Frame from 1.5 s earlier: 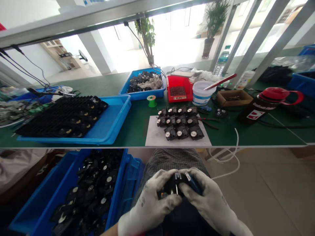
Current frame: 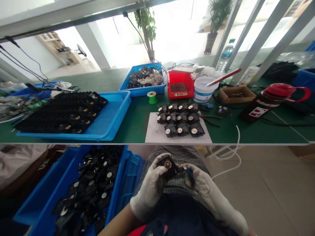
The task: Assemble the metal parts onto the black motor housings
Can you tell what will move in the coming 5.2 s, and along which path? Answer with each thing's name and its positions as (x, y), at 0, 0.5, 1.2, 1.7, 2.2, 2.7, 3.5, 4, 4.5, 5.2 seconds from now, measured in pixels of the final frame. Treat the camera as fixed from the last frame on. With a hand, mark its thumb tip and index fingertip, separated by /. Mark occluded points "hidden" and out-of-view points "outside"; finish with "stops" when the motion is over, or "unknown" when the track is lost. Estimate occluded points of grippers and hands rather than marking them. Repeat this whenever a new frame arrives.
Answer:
black motor housing with metal disc: (168, 168) (175, 178) (174, 180) (175, 180) (174, 181) (174, 174) (173, 180) stops
small blue hand tool: (190, 176) (198, 180) (196, 181) (193, 174) (190, 178) (191, 168) (198, 180) stops
left hand: (167, 166)/(169, 156) (180, 185)/(180, 163) (174, 190)/(181, 166) (175, 188)/(179, 164) (186, 191)/(182, 169) (177, 179)/(175, 162) (180, 185)/(179, 167) (179, 185)/(179, 167) stops
right hand: (191, 167)/(180, 172) (193, 171)/(192, 178) (187, 172)/(188, 180) (183, 183)/(182, 171) (177, 185)/(174, 172) (190, 161)/(183, 164) (186, 171)/(187, 182) stops

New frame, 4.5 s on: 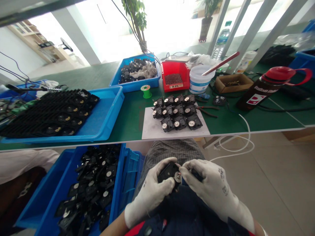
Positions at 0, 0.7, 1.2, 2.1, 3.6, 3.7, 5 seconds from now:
small blue hand tool: (195, 173) (195, 173) (194, 174) (189, 171) stops
right hand: (183, 167)/(185, 175) (183, 166)/(185, 176) (183, 167)/(185, 177) (184, 167)/(181, 171) stops

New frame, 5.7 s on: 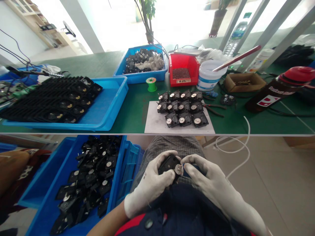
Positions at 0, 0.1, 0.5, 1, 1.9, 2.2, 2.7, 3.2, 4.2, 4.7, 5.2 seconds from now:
black motor housing with metal disc: (171, 167) (171, 167) (171, 167) (171, 166) (153, 162) (68, 170) hidden hidden hidden hidden hidden
black motor housing with metal disc: (162, 108) (162, 108) (162, 108) (162, 108) (162, 108) (162, 108) (162, 108) (161, 106) (178, 164) (180, 158) (182, 169)
small blue hand tool: (190, 169) (190, 169) (190, 169) (190, 169) (191, 165) hidden hidden hidden (201, 167) (197, 162) (201, 185)
left hand: (176, 174)/(177, 155) (176, 173)/(177, 155) (176, 173)/(177, 155) (175, 174)/(176, 155) (152, 169)/(155, 153) (79, 162)/(75, 161) (118, 133)/(120, 127) (161, 112)/(159, 107) (183, 170)/(182, 155) (180, 161)/(182, 151) (182, 171)/(188, 164)
right hand: (184, 164)/(181, 167) (184, 164)/(181, 166) (184, 164)/(181, 167) (183, 164)/(181, 167) (190, 165)/(188, 161) unknown

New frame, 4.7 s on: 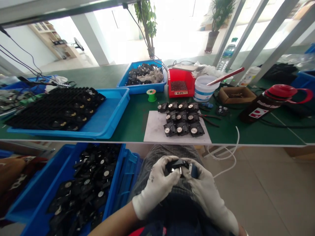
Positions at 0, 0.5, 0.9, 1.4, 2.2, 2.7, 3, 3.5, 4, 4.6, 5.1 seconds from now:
black motor housing with metal disc: (178, 167) (180, 178) (180, 165) (180, 172) (178, 175) (179, 178) (178, 178) (176, 173) (172, 173) (174, 178) (174, 179)
small blue hand tool: (194, 171) (198, 195) (198, 168) (206, 179) (199, 179) (205, 190) (202, 189) (197, 175) (195, 168) (194, 179) (193, 179)
left hand: (178, 170)/(179, 160) (179, 180)/(184, 173) (182, 166)/(184, 160) (184, 179)/(182, 162) (183, 184)/(183, 166) (182, 191)/(183, 167) (181, 192)/(182, 170) (181, 180)/(181, 166) (175, 167)/(175, 159) (179, 183)/(180, 166) (180, 183)/(180, 166)
right hand: (181, 166)/(180, 162) (188, 181)/(185, 171) (184, 162)/(183, 161) (187, 176)/(184, 165) (186, 179)/(185, 167) (189, 188)/(185, 169) (189, 187)/(184, 169) (183, 174)/(182, 168) (192, 169)/(187, 171) (186, 175)/(185, 178) (185, 175)/(184, 178)

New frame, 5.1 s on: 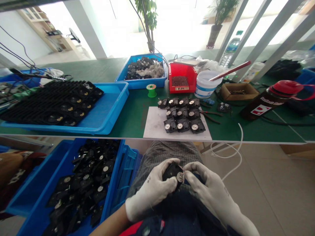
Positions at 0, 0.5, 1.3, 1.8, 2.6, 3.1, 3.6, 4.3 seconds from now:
left hand: (180, 179)/(180, 163) (179, 178)/(178, 160) (177, 181)/(179, 162) (186, 186)/(184, 165) (177, 178)/(177, 161) (176, 178)/(176, 162) (174, 179)/(175, 162) (171, 180)/(174, 162)
right hand: (185, 171)/(184, 174) (186, 169)/(186, 172) (184, 173)/(184, 172) (178, 177)/(177, 165) (183, 170)/(181, 171) (184, 171)/(180, 172) (183, 171)/(180, 173) (181, 172)/(179, 173)

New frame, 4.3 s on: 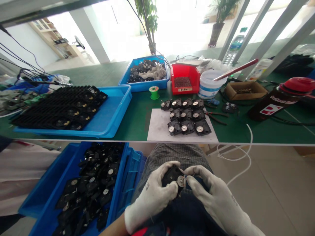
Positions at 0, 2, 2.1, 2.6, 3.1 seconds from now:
small blue hand tool: (196, 180) (207, 177) (207, 182) (201, 187) (199, 187)
left hand: (177, 185)/(180, 166) (178, 185)/(183, 163) (179, 185)/(183, 164) (178, 190)/(185, 168) (177, 192)/(185, 169)
right hand: (187, 177)/(185, 178) (214, 161)/(197, 175) (200, 169)/(196, 180) (193, 177)/(192, 182) (191, 177)/(190, 183)

